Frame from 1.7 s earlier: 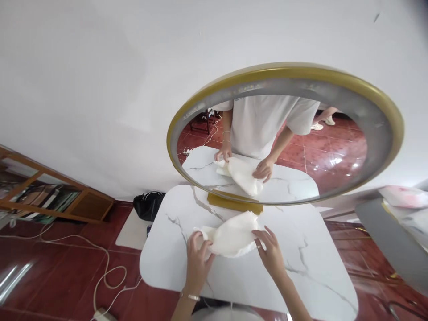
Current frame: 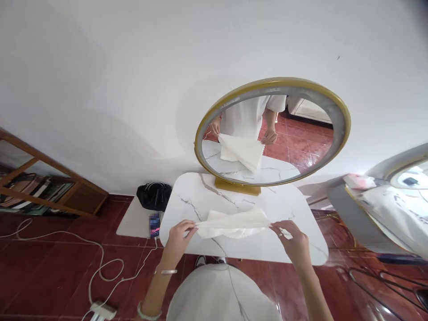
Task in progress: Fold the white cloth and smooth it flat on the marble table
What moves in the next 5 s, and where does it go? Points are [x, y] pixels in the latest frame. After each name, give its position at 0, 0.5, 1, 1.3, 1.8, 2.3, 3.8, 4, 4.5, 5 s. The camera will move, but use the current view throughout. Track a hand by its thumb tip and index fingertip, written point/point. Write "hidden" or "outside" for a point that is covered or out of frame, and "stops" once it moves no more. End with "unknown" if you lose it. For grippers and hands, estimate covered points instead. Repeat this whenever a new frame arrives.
white cloth: [233, 224] [231, 226] [229, 224] [229, 224] [232, 225] [234, 226] [379, 219] [366, 254] [307, 242] [281, 231]
left hand: [197, 226]/[197, 230] [194, 220]/[194, 224] [193, 224]/[193, 228] [193, 224]/[194, 226] [194, 222]/[195, 224] [192, 224]/[191, 227] [306, 212]/[295, 208] [295, 263]/[299, 273] [271, 200]/[271, 201] [268, 204]/[262, 194]
right hand: [273, 226]/[271, 228] [271, 226]/[271, 229] [267, 233]/[265, 236] [267, 235]/[261, 235] [272, 233]/[269, 235] [279, 237]/[274, 239] outside outside [333, 205]/[331, 207] [285, 211]/[283, 201]

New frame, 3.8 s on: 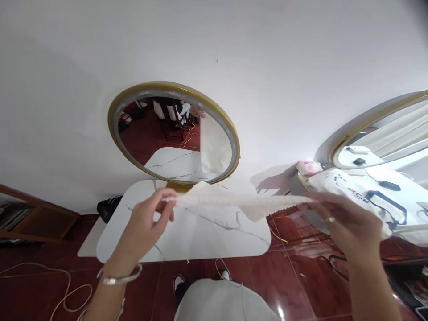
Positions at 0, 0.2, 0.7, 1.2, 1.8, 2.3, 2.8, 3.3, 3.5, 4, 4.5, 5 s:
white cloth: [241, 202] [243, 237] [234, 235] [229, 228] [231, 210] [231, 209] [236, 207] [236, 195] [236, 205] [232, 223] [240, 216] [235, 227]
left hand: [174, 204]/[175, 202] [169, 256]/[177, 267] [200, 198]/[206, 200] [219, 204]/[216, 194] [224, 183]/[220, 182] [224, 189]/[220, 185] [230, 218]/[228, 204] [232, 201]/[230, 190] [233, 208]/[230, 196] [229, 234]/[228, 220] [249, 224]/[249, 211] [215, 204]/[214, 205]
right hand: [314, 205]/[310, 198] [326, 263]/[313, 251] [264, 195]/[265, 198] [235, 208]/[236, 199] [230, 181]/[231, 177] [237, 191]/[241, 183] [240, 210]/[242, 197] [240, 197]/[242, 186] [239, 205]/[243, 193] [235, 234]/[238, 218] [253, 207]/[255, 198] [241, 217]/[245, 206]

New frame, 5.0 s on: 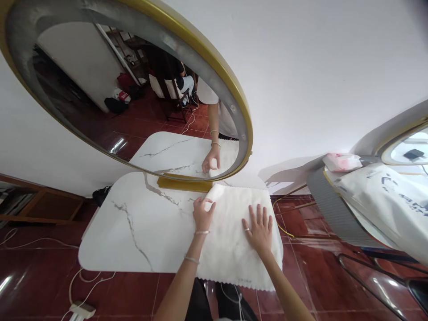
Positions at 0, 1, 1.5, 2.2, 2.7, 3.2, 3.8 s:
white cloth: [237, 234] [190, 226] [195, 232] [184, 232] [174, 229] [189, 229] [159, 223]
left hand: [215, 205]/[214, 205] [182, 203]/[176, 191] [223, 206]/[227, 194] [208, 206]/[213, 194] [176, 203]/[176, 189] [191, 203]/[190, 188] [149, 234]/[149, 218]
right hand: [245, 220]/[251, 207] [196, 217]/[200, 201] [212, 234]/[217, 219] [193, 242]/[199, 224] [182, 205]/[188, 191] [199, 215]/[203, 201] [163, 230]/[165, 213]

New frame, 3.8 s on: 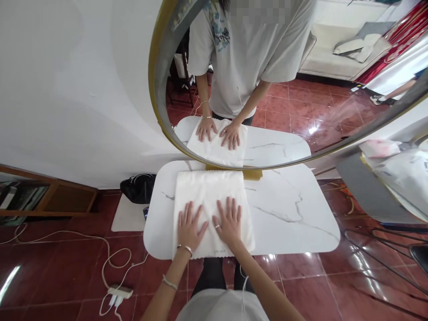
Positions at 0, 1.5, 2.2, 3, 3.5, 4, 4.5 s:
white cloth: [212, 210] [193, 192] [189, 192] [189, 209] [188, 213] [220, 224] [207, 217]
left hand: [204, 221]/[201, 206] [191, 170]/[188, 160] [186, 172]/[181, 161] [185, 212]/[179, 196] [182, 216]/[176, 202] [216, 222]/[211, 205] [200, 223]/[199, 210]
right hand: [216, 216]/[219, 201] [197, 172]/[201, 163] [193, 171]/[196, 162] [191, 213]/[190, 198] [189, 222]/[183, 209] [221, 231]/[217, 217] [210, 230]/[206, 217]

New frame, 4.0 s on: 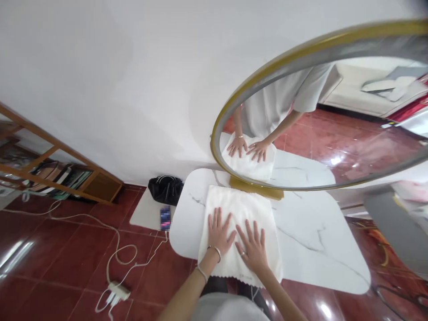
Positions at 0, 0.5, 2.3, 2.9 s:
white cloth: [239, 234] [226, 225] [297, 124] [312, 117]
left hand: [235, 231]/[232, 214] [219, 229]/[219, 216] [338, 21]/[326, 40] [324, 62]/[330, 36]
right hand: [239, 241]/[238, 226] [228, 239]/[226, 224] [408, 145]/[350, 111] [287, 117]/[336, 86]

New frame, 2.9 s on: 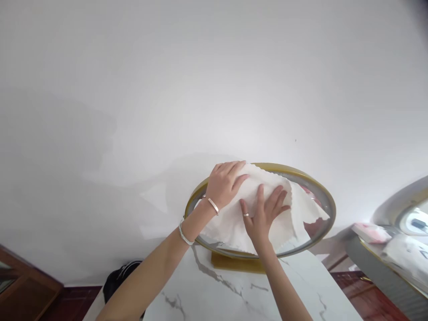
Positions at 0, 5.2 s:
white cloth: [254, 207] [291, 183]
left hand: [247, 177]/[246, 164] [254, 189]/[254, 171]
right hand: [242, 202]/[260, 187] [273, 187]/[269, 173]

